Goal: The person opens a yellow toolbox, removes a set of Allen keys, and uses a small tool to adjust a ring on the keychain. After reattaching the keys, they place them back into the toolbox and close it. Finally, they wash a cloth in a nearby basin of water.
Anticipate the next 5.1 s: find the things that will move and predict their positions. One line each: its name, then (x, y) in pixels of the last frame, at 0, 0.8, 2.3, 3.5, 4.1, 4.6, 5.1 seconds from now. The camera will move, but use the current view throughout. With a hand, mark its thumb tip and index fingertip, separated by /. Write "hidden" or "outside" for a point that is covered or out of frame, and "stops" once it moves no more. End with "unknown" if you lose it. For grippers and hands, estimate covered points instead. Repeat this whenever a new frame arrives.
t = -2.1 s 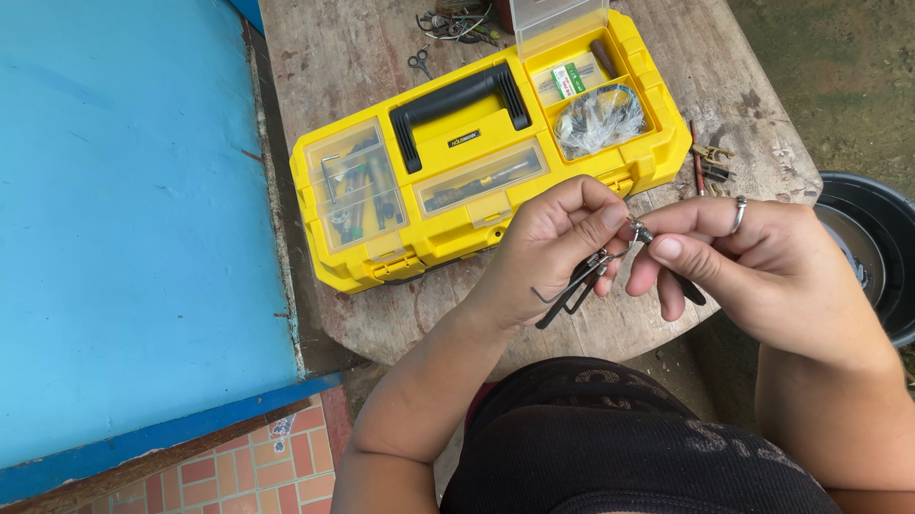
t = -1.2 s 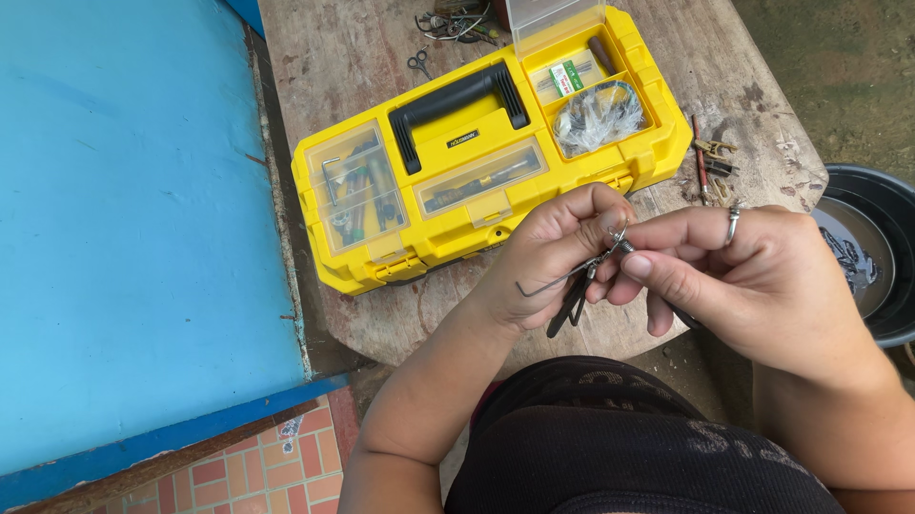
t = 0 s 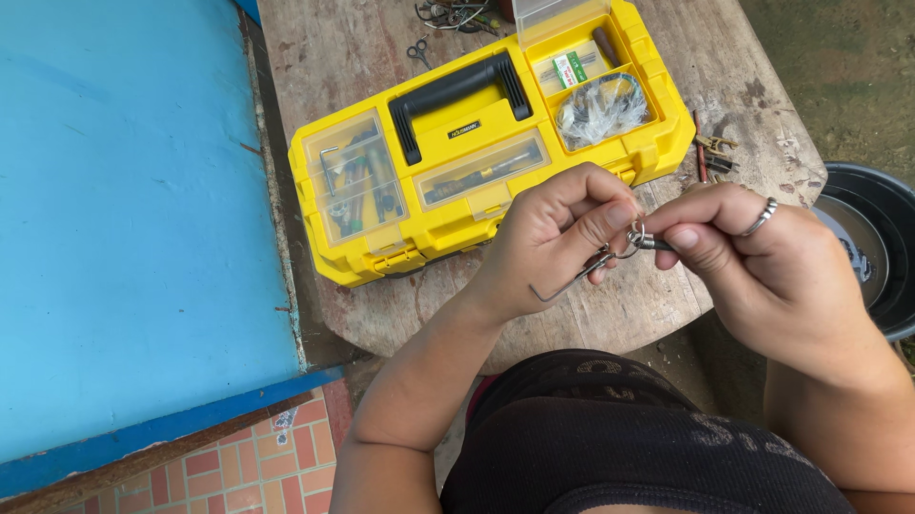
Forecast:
Allen key set on a metal ring: (619, 247) (617, 250) (612, 239) (607, 244) (616, 246) (597, 214) (601, 225)
left hand: (621, 210)/(627, 227) (624, 208)/(636, 221) (612, 204)/(620, 214) (602, 204)/(620, 218) (625, 219)/(613, 225) (611, 203)/(604, 193) (600, 216)/(600, 222)
right hand: (669, 235)/(655, 230) (662, 252)/(649, 235) (633, 224)/(659, 212) (648, 222)/(654, 198) (680, 223)/(650, 216) (664, 204)/(641, 187) (639, 229)/(630, 229)

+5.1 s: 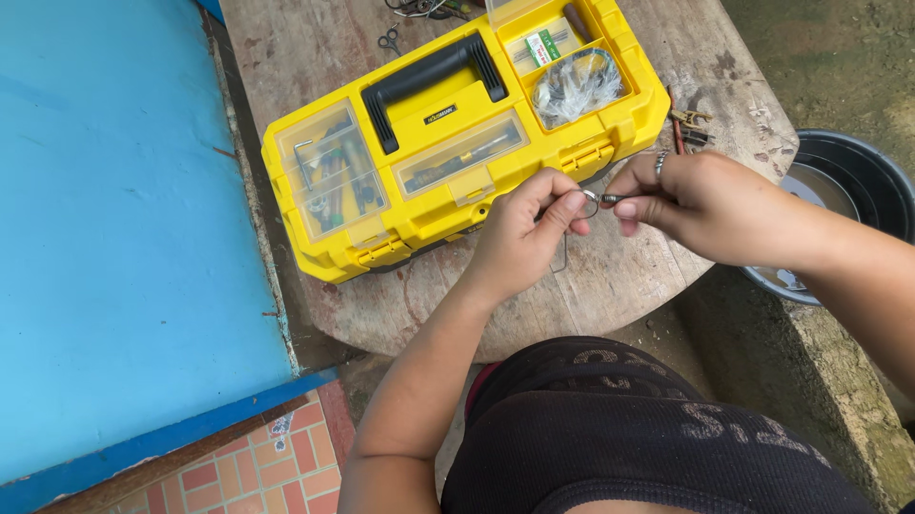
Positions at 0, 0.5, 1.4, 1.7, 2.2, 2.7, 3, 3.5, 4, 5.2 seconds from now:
Allen key set on a metal ring: (586, 207) (603, 201) (605, 202) (601, 201) (604, 200) (608, 205) (611, 213) (610, 218) (602, 218) (626, 225)
left hand: (585, 197)/(585, 203) (601, 191)/(586, 203) (600, 197)/(591, 202) (590, 196)/(582, 204) (598, 201)/(587, 210) (597, 213)/(597, 212) (607, 220)/(603, 219) (611, 217)/(601, 221) (604, 206)/(594, 215) (635, 242)/(615, 237)
right hand: (624, 208)/(615, 209) (631, 208)/(629, 204) (638, 212)/(628, 226) (628, 218)/(621, 222) (621, 215)/(625, 220) (625, 217)/(616, 206) (628, 218)/(621, 211) (627, 220)/(617, 224) (616, 215)/(612, 213) (651, 221)/(629, 224)

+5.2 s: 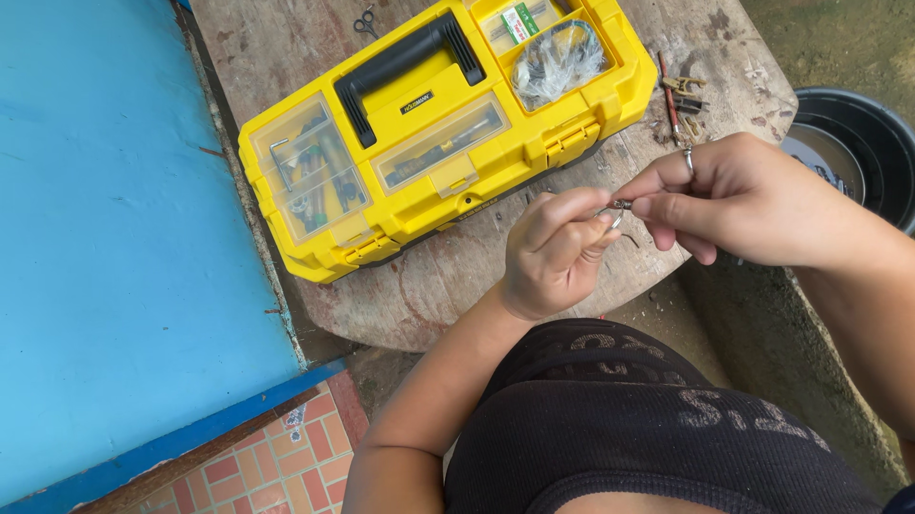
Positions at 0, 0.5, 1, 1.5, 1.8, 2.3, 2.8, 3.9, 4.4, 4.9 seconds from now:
left hand: (625, 231)/(604, 228) (612, 233)/(591, 240) (600, 212)/(583, 229) (601, 207)/(584, 224) (596, 205)/(580, 217) (601, 213)/(583, 225) (607, 207)/(582, 221) (598, 209)/(578, 224) stops
right hand: (642, 206)/(620, 210) (655, 222)/(625, 224) (638, 234)/(620, 225) (644, 223)/(642, 202) (641, 201)/(649, 202) (630, 224)/(619, 204) (631, 189)/(622, 183) (636, 200)/(611, 210) (632, 205)/(610, 215) (636, 201)/(619, 216)

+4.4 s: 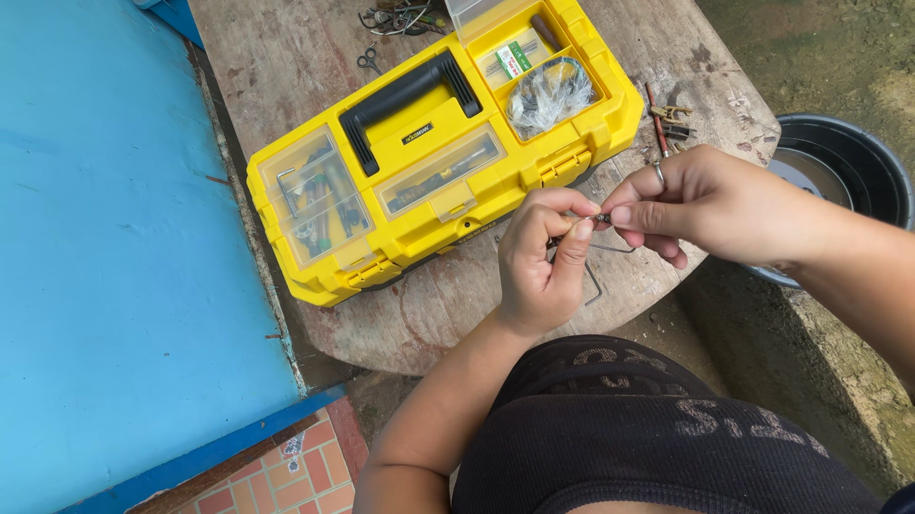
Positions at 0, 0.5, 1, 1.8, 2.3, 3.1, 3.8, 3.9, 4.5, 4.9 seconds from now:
Allen key set on a metal ring: (596, 228) (601, 234) (587, 229) (587, 217) (657, 232) (731, 202) (736, 208) (740, 217) (739, 213) (748, 209)
left hand: (589, 220)/(570, 235) (588, 224)/(571, 237) (578, 215)/(566, 231) (575, 204)/(568, 221) (649, 215)/(630, 237) (722, 184)/(710, 200) (726, 196)/(723, 208) (746, 194)/(734, 213) (728, 184)/(729, 203) (758, 205)/(742, 218)
right hand: (621, 222)/(602, 232) (625, 219)/(610, 233) (602, 227)/(598, 216) (604, 219)/(594, 202) (680, 235)/(655, 224) (767, 189)/(767, 186) (765, 205)/(731, 216) (771, 213)/(734, 229) (766, 208)/(733, 227) (781, 215)/(750, 211)

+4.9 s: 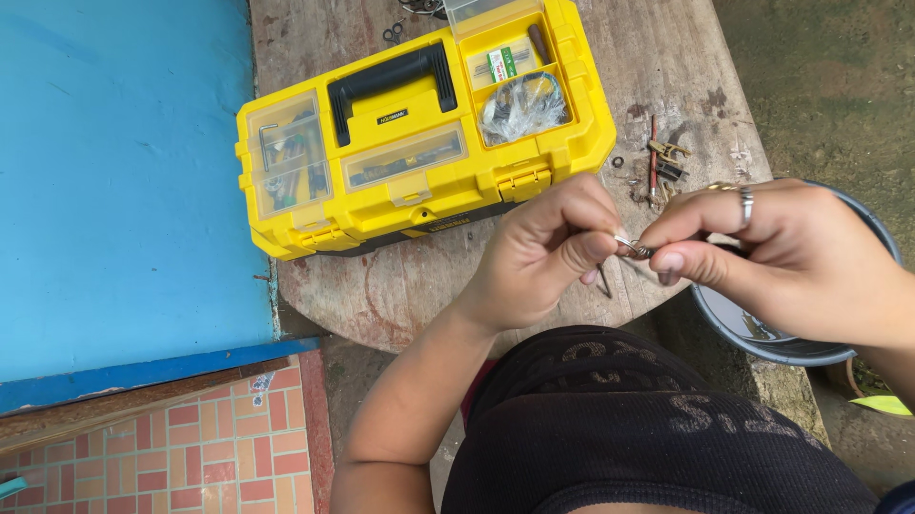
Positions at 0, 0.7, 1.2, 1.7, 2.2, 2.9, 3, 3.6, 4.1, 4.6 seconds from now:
Allen key set on a metal ring: (629, 250) (622, 254) (613, 253) (611, 255) (610, 253) (635, 259) (635, 260) (620, 276) (608, 265) (614, 251)
left hand: (611, 248)/(607, 257) (617, 254)/(615, 243) (623, 230)/(613, 235) (620, 232)/(613, 221) (618, 233)/(622, 225) (636, 238)/(633, 223) (635, 241)/(632, 226) (626, 263)/(636, 247) (618, 252)/(616, 245) (628, 228)/(610, 232)
right hand: (671, 262)/(651, 251) (654, 253)/(643, 235) (648, 240)/(641, 223) (653, 228)/(629, 229) (667, 221)/(635, 230) (676, 215)/(645, 237) (675, 215)/(643, 241) (683, 246)/(650, 245) (653, 261)/(636, 243) (662, 248)/(646, 226)

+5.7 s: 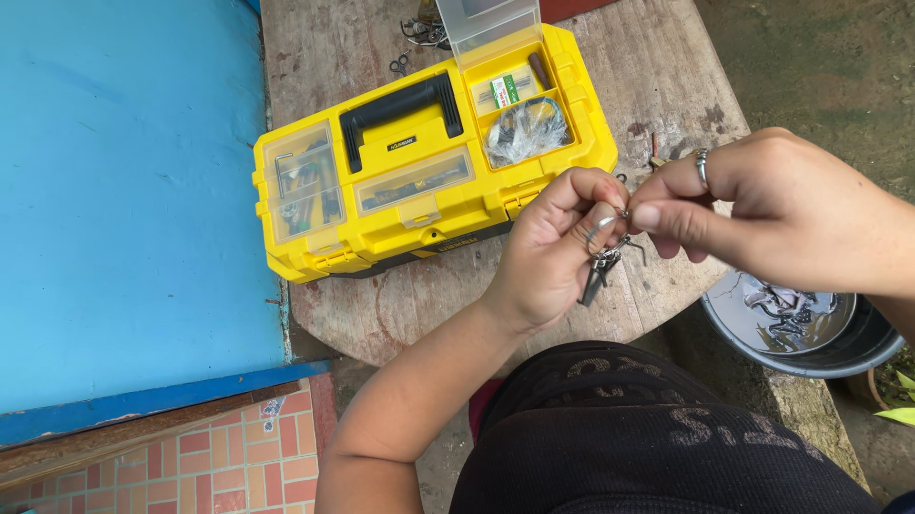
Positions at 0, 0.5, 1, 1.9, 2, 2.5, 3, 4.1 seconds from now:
Allen key set on a metal ring: (606, 250) (606, 234) (597, 201) (631, 247) (628, 247) (626, 252) (615, 244) (606, 242)
left hand: (611, 211)/(612, 213) (589, 202)/(612, 186) (604, 198)/(602, 202) (651, 263)/(648, 255) (657, 265)/(650, 263) (646, 275)/(649, 278) (632, 263)/(631, 265) (627, 255)/(614, 249)
right hand: (638, 225)/(630, 220) (640, 213)/(637, 208) (646, 206)/(636, 186) (653, 243)/(649, 217) (654, 248)/(652, 218) (653, 255)/(660, 234) (648, 234)/(657, 229) (635, 225)/(648, 227)

